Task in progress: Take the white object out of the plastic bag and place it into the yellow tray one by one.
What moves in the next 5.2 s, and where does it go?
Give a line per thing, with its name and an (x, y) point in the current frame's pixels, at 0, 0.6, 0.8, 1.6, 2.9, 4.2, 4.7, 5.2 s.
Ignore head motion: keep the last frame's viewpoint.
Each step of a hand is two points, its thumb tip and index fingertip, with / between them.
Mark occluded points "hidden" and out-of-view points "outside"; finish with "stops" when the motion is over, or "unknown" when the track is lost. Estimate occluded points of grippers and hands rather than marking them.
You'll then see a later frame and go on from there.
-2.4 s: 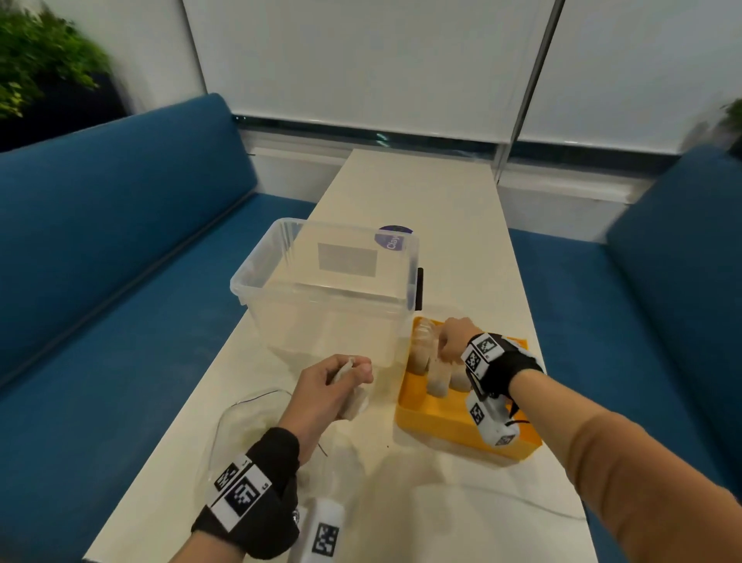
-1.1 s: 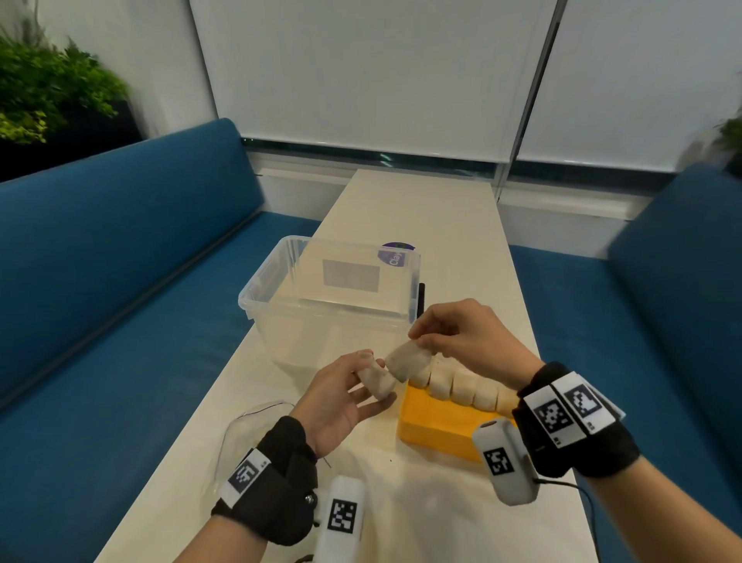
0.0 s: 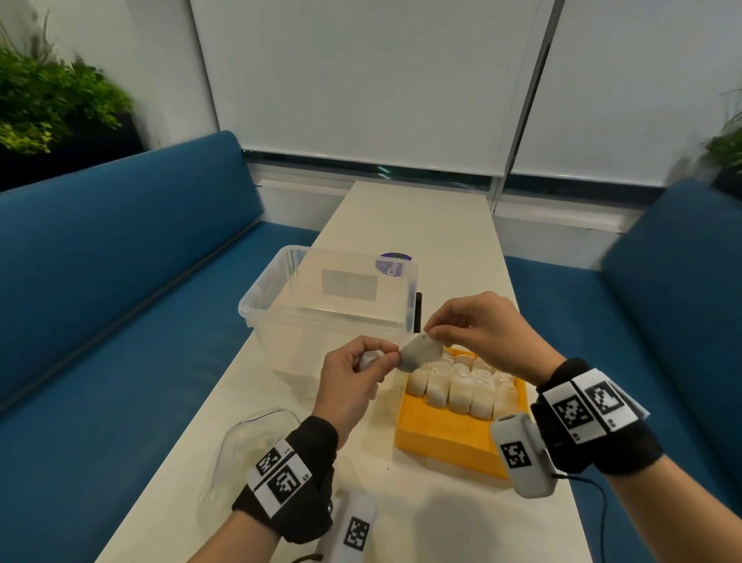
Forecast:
clear plastic zip bag: (249, 462) (249, 462) (249, 462) (249, 462) (249, 462) (249, 462) (249, 462) (217, 537)
white tea bag: (420, 351) (439, 343) (434, 376) (418, 380) hidden hidden hidden hidden
white tea bag: (369, 363) (358, 375) (345, 385) (346, 395) (405, 357) (415, 388) (413, 393) (413, 393)
left hand: (394, 355)/(396, 352) (377, 356)/(379, 353) (362, 366)/(364, 361) (347, 396)/(342, 362) (403, 379)/(403, 365) (258, 421)/(265, 412) (239, 480)/(249, 457) (212, 535)/(237, 466)
right hand: (431, 329)/(423, 326) (444, 331)/(442, 333) (439, 364)/(436, 365) (424, 348)/(423, 352) (405, 335)/(398, 328) (429, 363)/(428, 361) (314, 470)/(307, 434) (298, 498)/(291, 442)

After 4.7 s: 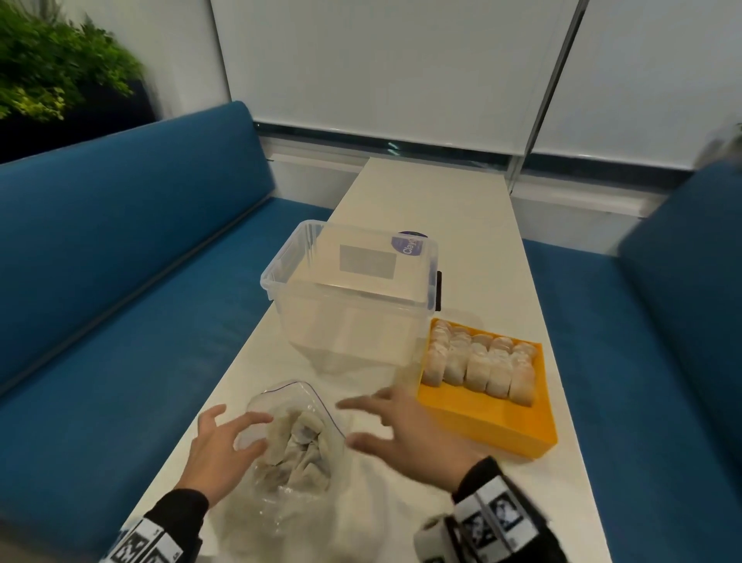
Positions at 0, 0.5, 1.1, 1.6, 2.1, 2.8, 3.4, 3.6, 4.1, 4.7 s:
clear plastic zip bag: (294, 459) (258, 492) (272, 478) (281, 484) (289, 485) (271, 426) stops
white tea bag: hidden hidden hidden hidden hidden (269, 399) (256, 410) (267, 404) (370, 341) (450, 313)
left hand: (265, 445)/(274, 424) (241, 494)/(263, 432) (255, 437)/(274, 421) (334, 446)/(310, 415) (300, 419)/(301, 409) (285, 371)/(301, 368) (286, 370)/(304, 376) (299, 366)/(312, 370) (355, 348)/(367, 345) (422, 311)/(453, 340)
right hand: (343, 437)/(334, 404) (321, 464)/(313, 412) (341, 448)/(348, 379) (336, 450)/(338, 408) (326, 458)/(338, 415) (300, 378)/(314, 366) (279, 402)/(292, 403) (298, 380)/(310, 379) (395, 319)/(391, 323) (454, 308)/(443, 291)

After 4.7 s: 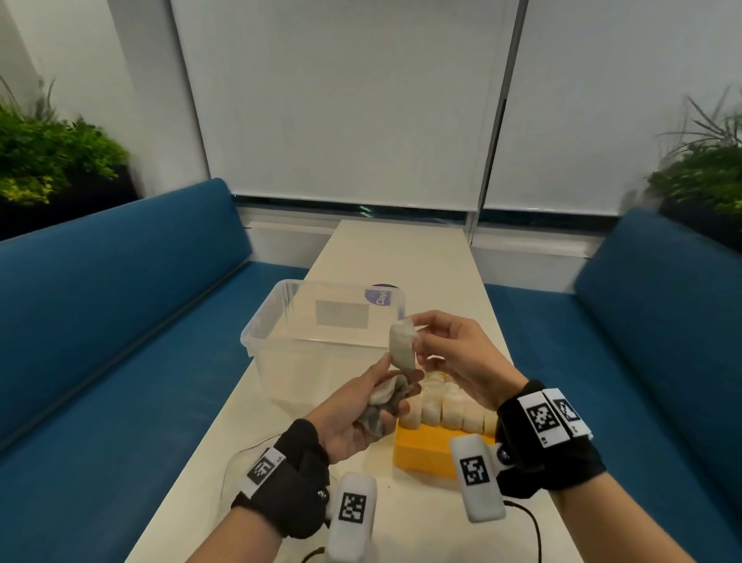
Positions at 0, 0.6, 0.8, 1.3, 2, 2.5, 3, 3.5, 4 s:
white tea bag: (402, 345) (423, 359) (411, 358) (437, 398) (433, 414) stops
white tea bag: hidden hidden hidden hidden hidden (396, 407) (425, 366) (435, 344) (433, 359)
white tea bag: hidden hidden hidden hidden hidden hidden (396, 393) (396, 372) (400, 350)
white tea bag: hidden hidden hidden hidden hidden (378, 442) (381, 425) (390, 415) hidden
left hand: (388, 351)/(418, 376) (404, 367)/(412, 371) (397, 364)/(400, 362) (375, 386)/(377, 381) (363, 399)/(367, 381) (403, 400)/(404, 387) (403, 371)/(413, 374) (417, 371)/(416, 356) (431, 354)/(427, 343)
right hand: (414, 345)/(403, 331) (424, 322)/(409, 331) (419, 339)/(417, 339) (439, 385)/(435, 388) (426, 364)/(420, 365) (410, 390)/(410, 397) (438, 344)/(432, 344) (454, 330)/(442, 325) (438, 363)/(431, 362)

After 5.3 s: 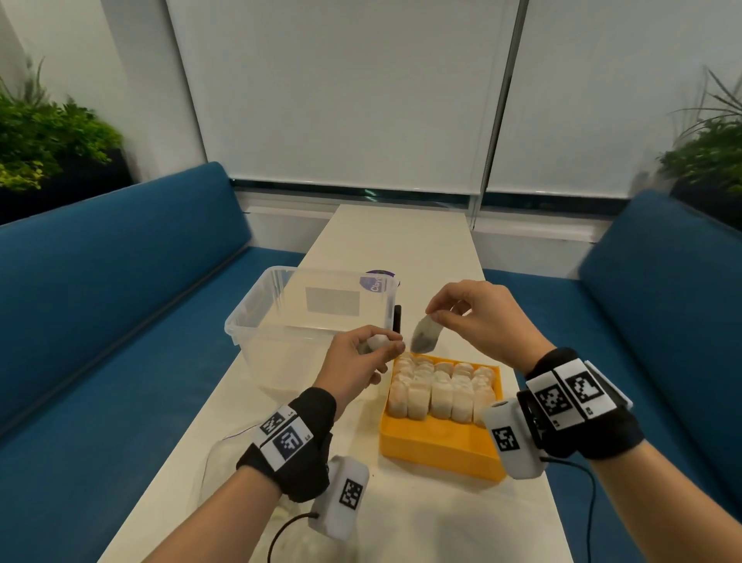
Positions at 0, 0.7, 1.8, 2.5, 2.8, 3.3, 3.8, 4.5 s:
white tea bag: (425, 334) (437, 406) stops
white tea bag: (377, 344) (347, 383) (416, 368) (420, 353) (421, 345) (458, 387) (457, 410) hidden
white tea bag: hidden hidden (371, 414) (364, 415) (361, 416) (357, 416) (343, 427) (365, 394)
left hand: (400, 341)/(401, 338) (361, 378)/(367, 378) (400, 370)/(409, 370) (409, 365)/(406, 355) (412, 357)/(411, 342) (383, 378)/(385, 372) (365, 381)/(372, 383) (357, 349)/(386, 362)
right hand: (436, 309)/(426, 309) (445, 381)/(440, 385) (424, 359)/(426, 356) (423, 329)/(413, 324) (426, 323)/(415, 316) (463, 373)/(458, 375) (464, 381)/(452, 380) (380, 400)/(369, 396)

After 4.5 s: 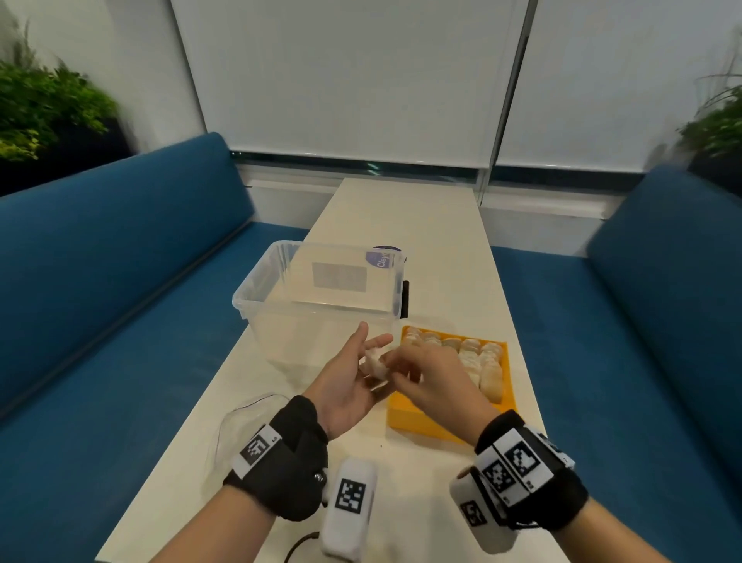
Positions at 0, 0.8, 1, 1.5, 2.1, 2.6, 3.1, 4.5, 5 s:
clear plastic zip bag: (243, 435) (243, 435) (243, 435) (243, 435) (243, 435) (243, 435) (243, 435) (304, 451) (310, 449)
white tea bag: (376, 368) (396, 345) (405, 345) (440, 343) (489, 398) (492, 389) hidden (484, 393) (484, 393)
left hand: (368, 324)/(397, 338) (386, 348)/(385, 340) (392, 356)/(391, 345) (417, 367)/(416, 352) (389, 383)/(392, 375) (379, 388)/(382, 382) (279, 401)/(288, 396) (297, 464)/(289, 457) (296, 471)/(296, 467)
right hand: (391, 374)/(380, 371) (409, 345)/(409, 340) (421, 333)/(418, 332) (452, 320)/(445, 319) (494, 378)/(491, 382) (500, 355)/(491, 357) (379, 379)/(372, 381) (295, 487)/(318, 441) (295, 498)/(319, 447)

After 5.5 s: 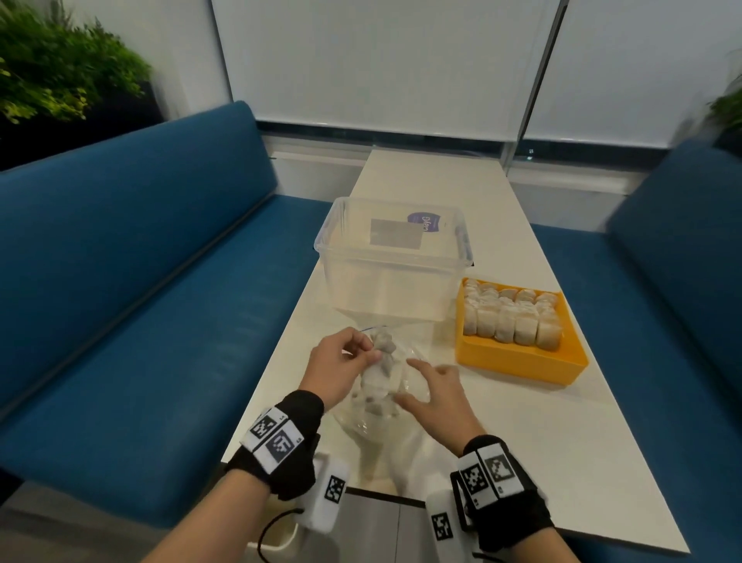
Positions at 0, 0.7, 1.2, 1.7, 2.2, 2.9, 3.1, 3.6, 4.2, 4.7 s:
white tea bag: (383, 354) (387, 320) (366, 346) (369, 336) (409, 302) (501, 284) (483, 325) (471, 322) (489, 307) (489, 307)
white tea bag: hidden hidden hidden hidden hidden (420, 302) (409, 307) (400, 310) (445, 297) (468, 270)
bunch of white tea bags: (377, 374) (372, 340) (362, 351) (367, 362) (379, 337) (422, 322) (409, 325) (401, 328) (439, 314) (443, 305)
left hand: (378, 353)/(371, 354) (361, 309)/(368, 318) (372, 320)/(391, 327) (392, 343)/(401, 321) (410, 317)/(412, 311) (451, 302)/(449, 297) (437, 307)/(434, 302) (417, 297)/(423, 301) (438, 264)/(460, 286) (465, 287)/(468, 284)
right hand: (394, 391)/(406, 357) (385, 328)/(391, 308) (360, 363)/(352, 334) (385, 328)/(383, 332) (421, 280)/(419, 283) (500, 267)/(497, 272) (485, 308)/(484, 312) (472, 297)/(471, 296) (452, 285)/(452, 290) (475, 246)/(472, 251)

